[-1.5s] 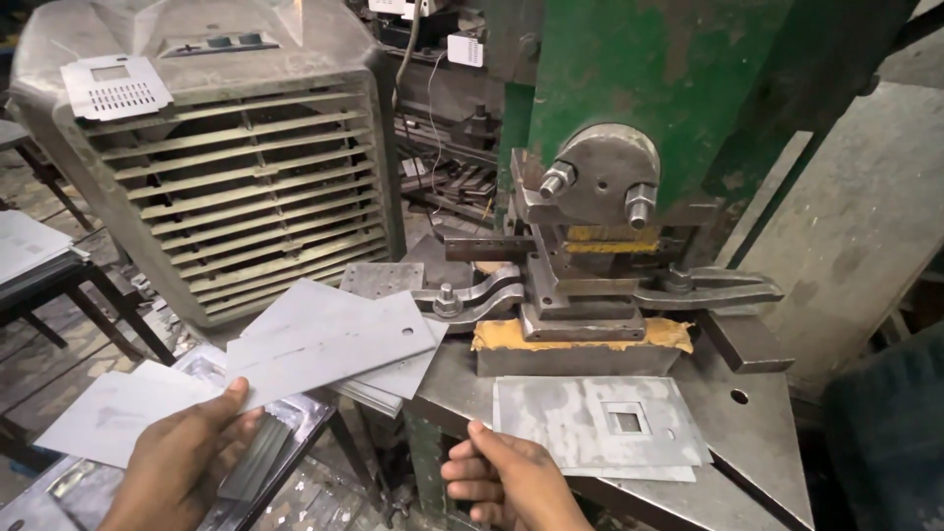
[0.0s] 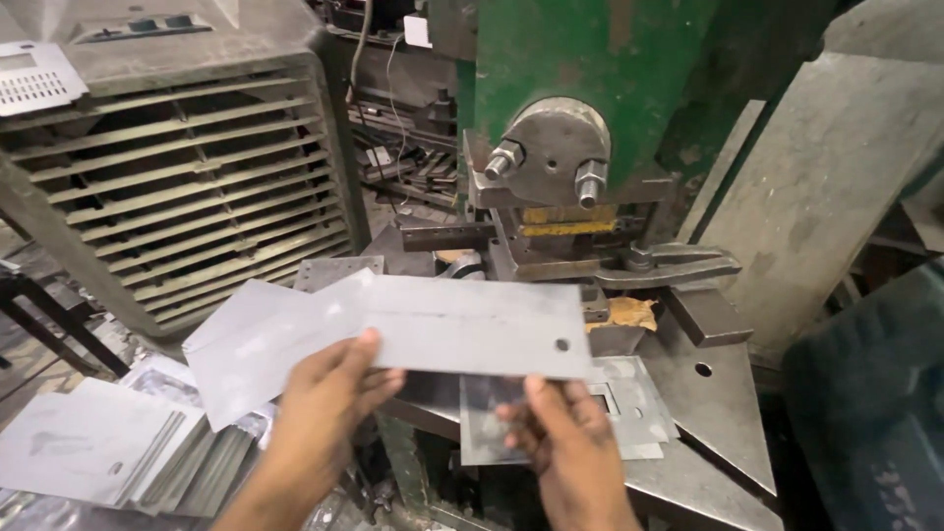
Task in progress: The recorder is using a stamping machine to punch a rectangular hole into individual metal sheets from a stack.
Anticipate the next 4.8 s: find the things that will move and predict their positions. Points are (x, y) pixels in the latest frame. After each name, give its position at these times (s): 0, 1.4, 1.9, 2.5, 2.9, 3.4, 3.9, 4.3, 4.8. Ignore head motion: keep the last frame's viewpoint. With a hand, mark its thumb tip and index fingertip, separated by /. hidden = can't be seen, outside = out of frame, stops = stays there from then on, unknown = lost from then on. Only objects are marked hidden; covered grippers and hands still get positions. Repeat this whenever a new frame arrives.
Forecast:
grey rectangular metal sheet: (475, 326) (508, 277) (510, 277) (509, 272) (511, 276) (512, 276) (560, 363) (565, 414) (565, 422)
grey rectangular metal sheet: (280, 351) (280, 351) (280, 351) (280, 351) (280, 351) (280, 351) (280, 351) (280, 351) (299, 324)
left hand: (370, 333)/(378, 346) (422, 314)/(409, 296) (425, 314)/(405, 306) (423, 310)/(405, 304) (414, 307)/(405, 291) (408, 306)/(402, 294) (405, 304)/(398, 297) (312, 294)/(308, 282) (212, 371)/(181, 390)
right hand: (530, 379)/(525, 373) (572, 302)/(566, 321) (573, 301)/(567, 320) (574, 297)/(567, 321) (576, 298)/(568, 309) (586, 315)/(574, 325) (622, 407)/(613, 418) (621, 437)/(612, 466) (608, 451)/(595, 475)

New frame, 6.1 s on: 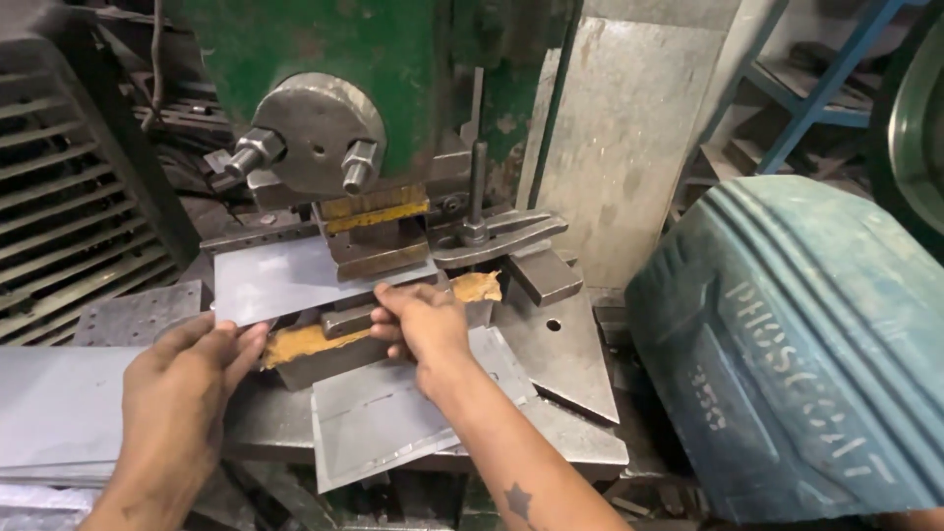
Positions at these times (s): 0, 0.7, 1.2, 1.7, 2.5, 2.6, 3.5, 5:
grey rectangular metal sheet: (317, 276) (326, 271) (317, 265) (302, 271) (293, 268) (290, 269) (392, 407) (347, 432)
grey rectangular metal sheet: (62, 406) (62, 406) (62, 406) (62, 406) (62, 406) (62, 406) (62, 406) (136, 442)
left hand: (219, 332)/(222, 320) (229, 354)/(210, 317) (211, 360)/(212, 305) (210, 365)/(211, 306) (206, 366)/(210, 299) (208, 366)/(209, 300) (196, 357)/(198, 314) (96, 511)/(120, 511)
right hand: (383, 288)/(385, 300) (392, 283)/(402, 302) (388, 281)/(400, 302) (388, 286)/(397, 305) (385, 284)/(397, 305) (384, 285)/(396, 304) (482, 408)/(474, 412) (393, 485)/(387, 466)

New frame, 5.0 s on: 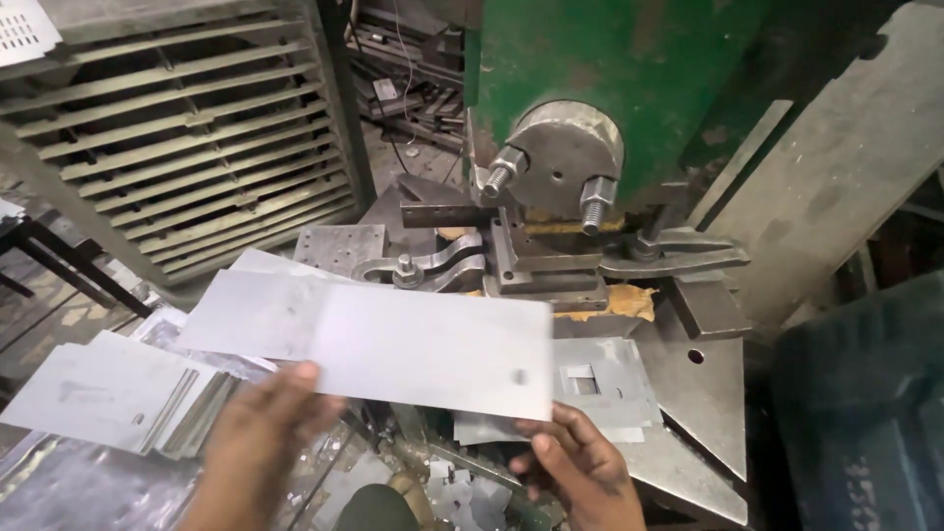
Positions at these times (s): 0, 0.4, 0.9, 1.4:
grey rectangular metal sheet: (435, 351) (506, 288) (498, 252) (507, 250)
left hand: (311, 369)/(315, 372) (407, 310)/(419, 317) (409, 281)/(420, 279) (420, 279)/(429, 278)
right hand: (535, 431)/(526, 411) (574, 322)/(568, 329) (567, 281)/(566, 291) (577, 281)/(575, 295)

